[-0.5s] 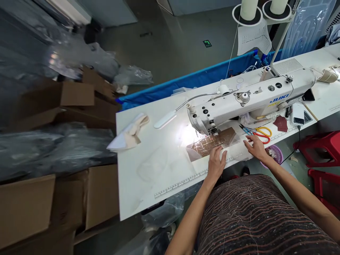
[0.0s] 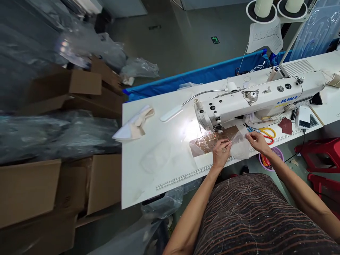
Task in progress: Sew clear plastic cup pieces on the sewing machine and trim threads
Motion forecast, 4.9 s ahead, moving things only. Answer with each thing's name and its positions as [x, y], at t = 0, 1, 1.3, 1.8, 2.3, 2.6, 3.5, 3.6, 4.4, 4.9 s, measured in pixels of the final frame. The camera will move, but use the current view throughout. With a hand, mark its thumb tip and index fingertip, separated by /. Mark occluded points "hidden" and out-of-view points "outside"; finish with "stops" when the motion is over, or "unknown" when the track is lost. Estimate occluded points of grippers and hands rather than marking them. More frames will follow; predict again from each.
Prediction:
translucent cup piece: [156, 156] [156, 156] [156, 156] [156, 156] [156, 156] [156, 156] [156, 156] [156, 156] [167, 163] [204, 154]
translucent cup piece: [239, 145] [240, 162] [261, 163] [240, 146] [238, 145] [234, 143] [234, 143] [237, 139] [233, 138] [233, 138]
left hand: [231, 143]/[231, 142] [235, 163]/[231, 152] [229, 152]/[225, 147] [230, 142]/[227, 141] [231, 149]/[226, 143] [230, 149]/[224, 143] [226, 151]/[222, 145] [207, 154]/[205, 149] [148, 157]/[149, 156] [189, 165]/[183, 152]
right hand: [244, 133]/[248, 140] [243, 155]/[237, 153] [261, 158]/[258, 154] [246, 142]/[246, 142] [242, 140]/[243, 141] [231, 141]/[234, 143] [235, 151]/[232, 144] [237, 149]/[234, 144] [228, 156]/[225, 149] [211, 152]/[212, 152]

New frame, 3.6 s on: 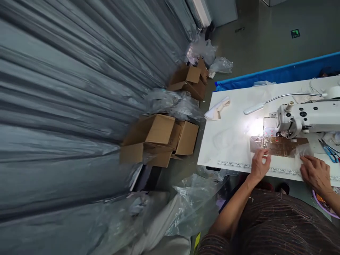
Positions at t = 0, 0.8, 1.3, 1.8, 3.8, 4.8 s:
translucent cup piece: [224, 139] [236, 148] [272, 155] [273, 157] [292, 158] [295, 155]
left hand: [267, 154]/[266, 149] [231, 139]/[228, 137] [267, 162]/[256, 146] [267, 164]/[258, 147] [278, 163]/[281, 158] [290, 169]/[294, 161]
right hand: [301, 164]/[297, 157] [294, 168]/[291, 159] [287, 159]/[283, 157] [286, 160]/[282, 157] [326, 117]/[328, 113] [323, 124]/[327, 121]

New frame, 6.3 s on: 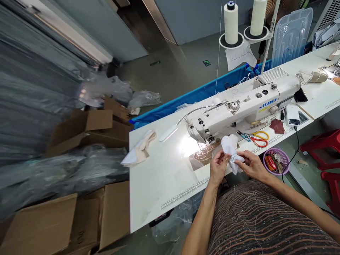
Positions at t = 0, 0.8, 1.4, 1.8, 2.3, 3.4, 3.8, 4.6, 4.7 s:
translucent cup piece: [219, 154] [219, 154] [219, 154] [219, 154] [219, 154] [225, 154] stops
translucent cup piece: [226, 147] [226, 147] [226, 147] [226, 147] [226, 147] [231, 148] [231, 148] [234, 152] [233, 152]
white fabric piece: [232, 152] [236, 155] [242, 140] [245, 128] stops
left hand: [230, 154]/[228, 151] [233, 160]/[230, 156] [240, 162]/[237, 153] [227, 162]/[228, 157] [209, 181]/[212, 178] [222, 151]/[218, 155] [221, 155]/[218, 154] [224, 157]/[224, 153] [220, 156]/[218, 153]
right hand: [235, 162]/[233, 155] [240, 156]/[234, 156] [240, 147]/[240, 143] [242, 137]/[242, 129] [229, 153]/[225, 148] [232, 155]/[230, 148] stops

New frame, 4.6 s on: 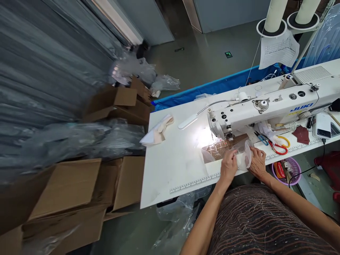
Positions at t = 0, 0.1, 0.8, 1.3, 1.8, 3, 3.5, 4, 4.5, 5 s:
translucent cup piece: [241, 156] [239, 154] [239, 158] [237, 157] [191, 165] [192, 165] [189, 159] [190, 165] stops
translucent cup piece: [247, 153] [247, 153] [248, 153] [246, 152] [241, 150] [237, 150] stops
blue thread snips: [262, 138] [262, 138] [262, 138] [262, 138] [262, 138] [262, 138] [261, 137] [254, 141] [210, 159] [210, 161]
left hand: [239, 157]/[239, 152] [234, 154]/[233, 151] [233, 156]/[229, 153] [235, 159]/[228, 153] [201, 166]/[199, 161] [193, 179]/[184, 172] [197, 167]/[197, 164] [204, 175]/[201, 171] [206, 176]/[204, 173] [204, 176]/[201, 174]
right hand: [247, 157]/[245, 149] [247, 157]/[245, 149] [247, 156]/[246, 149] [248, 157]/[244, 148] [246, 156]/[240, 149] [271, 143]/[269, 138] [261, 139]/[259, 138] [252, 142]/[254, 144] [206, 158]/[212, 163] [204, 161]/[214, 161]

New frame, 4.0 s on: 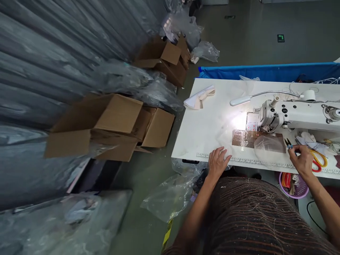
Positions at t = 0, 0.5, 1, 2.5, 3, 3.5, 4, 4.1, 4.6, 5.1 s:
translucent cup piece: [219, 140] [219, 140] [219, 140] [264, 184] [280, 187] [266, 175] [262, 173] [259, 173] [247, 144] [235, 145]
blue thread snips: [290, 146] [239, 144] [237, 145] [298, 179] [317, 179] [287, 170] [277, 167] [276, 163] [296, 161] [295, 158]
left hand: [229, 155]/[228, 151] [232, 157]/[230, 153] [231, 156]/[228, 153] [278, 171]/[262, 155] [305, 183]/[287, 158] [285, 169]/[271, 151] [280, 168]/[266, 150] [274, 166]/[261, 150] [249, 142]/[248, 135] [236, 149]/[230, 148]
right hand: [289, 146]/[289, 149] [237, 141]/[240, 148] [234, 143]/[240, 147] [285, 185]/[282, 187] [309, 183]/[289, 176] [295, 168]/[281, 180] [278, 163]/[274, 176] [281, 161]/[271, 171] [294, 161]/[293, 158] [292, 164]/[297, 155]

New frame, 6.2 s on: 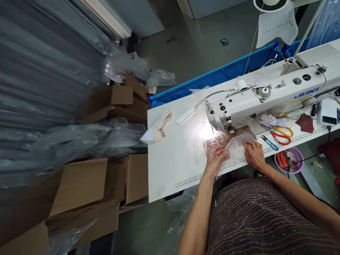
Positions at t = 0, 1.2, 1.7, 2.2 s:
translucent cup piece: [227, 151] [187, 146] [179, 153] [186, 146]
translucent cup piece: [243, 145] [236, 141] [241, 145] [241, 145]
left hand: [229, 150]/[223, 147] [189, 151]/[185, 152] [179, 155]/[176, 152] [188, 146]/[185, 150]
right hand: [246, 148]/[242, 143] [227, 148]/[222, 142] [261, 140]/[265, 137] [262, 136]/[266, 137]

